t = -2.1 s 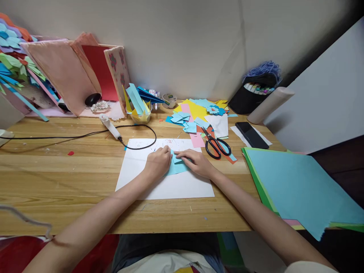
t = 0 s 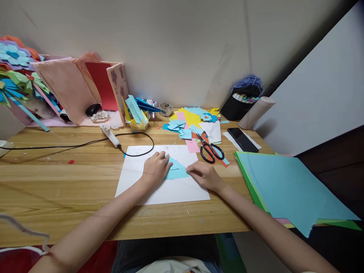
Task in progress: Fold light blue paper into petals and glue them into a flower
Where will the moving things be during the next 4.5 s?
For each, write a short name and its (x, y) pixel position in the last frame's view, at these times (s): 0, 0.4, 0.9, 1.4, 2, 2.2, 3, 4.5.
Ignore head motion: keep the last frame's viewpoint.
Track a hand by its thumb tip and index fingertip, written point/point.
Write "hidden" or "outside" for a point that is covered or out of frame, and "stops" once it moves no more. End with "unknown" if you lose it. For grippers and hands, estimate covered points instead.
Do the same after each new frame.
folded light blue paper: (176, 170) (171, 168) (166, 164) (172, 168) (177, 166) (172, 168) (170, 175) (172, 172)
left hand: (171, 163)/(170, 158) (171, 163)/(163, 148) (167, 155)/(165, 152) (167, 157)/(172, 153) (169, 159)/(175, 152) (163, 150)/(173, 157) (172, 169)/(164, 174) (171, 160)/(169, 169)
right hand: (190, 173)/(188, 173) (175, 161)/(175, 158) (172, 158)/(175, 159) (173, 155)/(177, 160) (176, 153)/(180, 158) (175, 156)/(177, 160) (169, 162)/(173, 166) (172, 158)/(176, 162)

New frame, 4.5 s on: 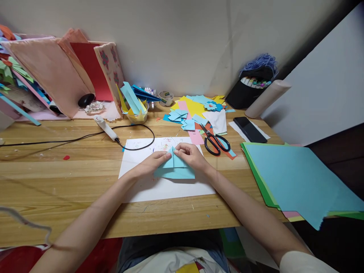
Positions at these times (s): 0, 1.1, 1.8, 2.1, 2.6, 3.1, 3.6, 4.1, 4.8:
left hand: (173, 154)/(171, 164) (176, 160)/(172, 165) (180, 161)/(173, 168) (175, 155)/(172, 166) (176, 158)/(172, 168) (176, 159)/(167, 167) stops
right hand: (174, 152)/(178, 156) (174, 152)/(177, 157) (173, 151)/(176, 155) (173, 150)/(177, 154) (173, 152)/(177, 156) (176, 148)/(180, 152) (174, 148)/(177, 152) (172, 149)/(177, 157) (170, 152)/(170, 156)

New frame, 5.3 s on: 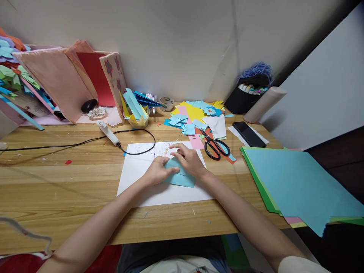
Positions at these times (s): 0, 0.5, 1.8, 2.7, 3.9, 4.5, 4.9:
folded light blue paper: (179, 174) (176, 145) (167, 150) (174, 155) (174, 159) stops
left hand: (180, 167)/(172, 172) (163, 145)/(162, 140) (167, 154)/(170, 150) (165, 164)/(173, 165) (165, 167)/(170, 167) (170, 158)/(168, 165) (169, 162)/(167, 165)
right hand: (173, 154)/(170, 151) (183, 154)/(178, 153) (175, 162)/(168, 162) (182, 166)/(178, 165) (180, 168)/(178, 167) (178, 156)/(182, 160) (177, 158)/(182, 161)

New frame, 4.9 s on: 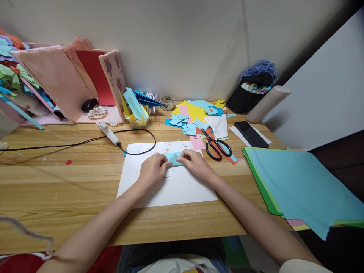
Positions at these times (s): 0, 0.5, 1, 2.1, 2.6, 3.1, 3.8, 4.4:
left hand: (169, 162)/(167, 166) (169, 160)/(164, 164) (172, 167)/(172, 165) (170, 159)/(169, 165) (168, 159)/(167, 157) (170, 160)/(169, 152) (172, 162)/(168, 152) (171, 164)/(176, 156)
right hand: (178, 159)/(182, 162) (178, 157)/(181, 160) (180, 165)/(179, 165) (177, 156)/(180, 158) (177, 155)/(180, 158) (177, 156)/(179, 157) (174, 161)/(180, 155) (182, 161)/(182, 153)

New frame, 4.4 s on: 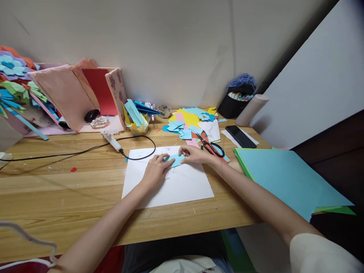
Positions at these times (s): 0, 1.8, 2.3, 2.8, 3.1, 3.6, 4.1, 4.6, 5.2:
folded light blue paper: (175, 161) (176, 169) (177, 168) (176, 168) (177, 167) (171, 165) (171, 169) (170, 172) (171, 177)
left hand: (171, 167)/(176, 159) (174, 162)/(173, 166) (174, 161)/(173, 166) (174, 161)/(173, 166) (174, 161)/(173, 166) (169, 158)/(171, 158) (170, 162)/(172, 161) (171, 165)/(173, 162) (173, 168)/(172, 169)
right hand: (181, 163)/(180, 157) (233, 137)/(245, 130) (231, 137)/(240, 132) (232, 137)/(241, 132) (232, 133)/(240, 130) (178, 160)/(170, 156) (182, 162)/(174, 160) (180, 163)/(173, 162) (175, 165)/(175, 168)

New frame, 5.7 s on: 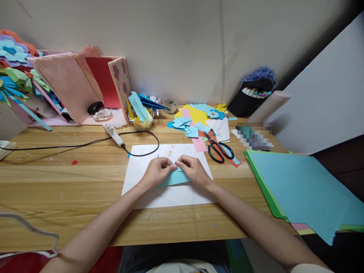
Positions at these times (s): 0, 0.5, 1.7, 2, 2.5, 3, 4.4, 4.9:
folded light blue paper: (175, 177) (175, 174) (178, 176) (178, 179) (177, 179) (175, 167) (177, 174) (177, 173)
left hand: (177, 165)/(174, 170) (178, 167)/(176, 169) (176, 165)/(170, 158) (176, 169)/(172, 160) (175, 170)/(172, 162) (173, 160)/(172, 156) (178, 168)/(175, 170) (176, 162)/(173, 170)
right hand: (178, 162)/(178, 167) (179, 160)/(179, 165) (177, 165)/(180, 167) (178, 167)/(179, 171) (176, 169)/(178, 172) (178, 159)/(178, 161) (176, 162)/(176, 163) (179, 157)/(179, 163)

